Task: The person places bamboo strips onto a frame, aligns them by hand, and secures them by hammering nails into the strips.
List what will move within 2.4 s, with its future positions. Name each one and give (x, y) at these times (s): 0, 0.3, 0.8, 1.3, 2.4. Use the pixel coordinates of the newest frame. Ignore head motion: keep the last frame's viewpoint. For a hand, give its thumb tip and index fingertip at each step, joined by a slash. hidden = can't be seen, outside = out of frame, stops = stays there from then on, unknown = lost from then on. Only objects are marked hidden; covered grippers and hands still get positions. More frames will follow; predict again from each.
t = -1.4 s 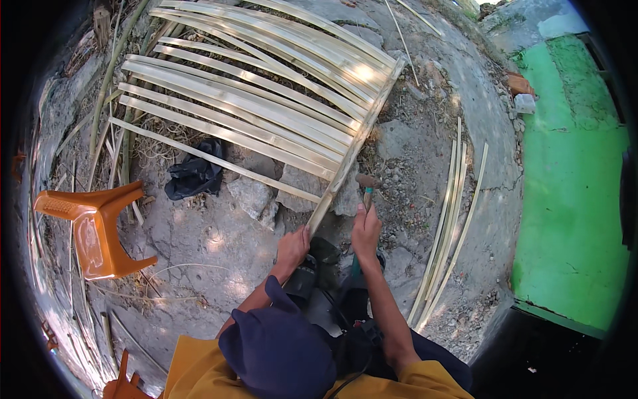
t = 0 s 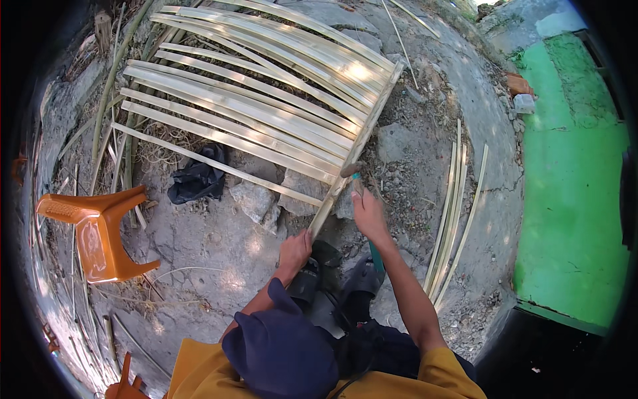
hammer with teal handle: (363, 207) (371, 207) (346, 218) (344, 212) (349, 217)
left hand: (307, 230)/(305, 235) (308, 230)/(307, 233) (323, 207)/(319, 200) (324, 204)/(325, 199) (310, 191)/(312, 184)
right hand: (355, 188)/(358, 196) (361, 192)/(363, 201) (336, 194)/(347, 195) (337, 191)/(347, 190) (337, 196)/(348, 197)

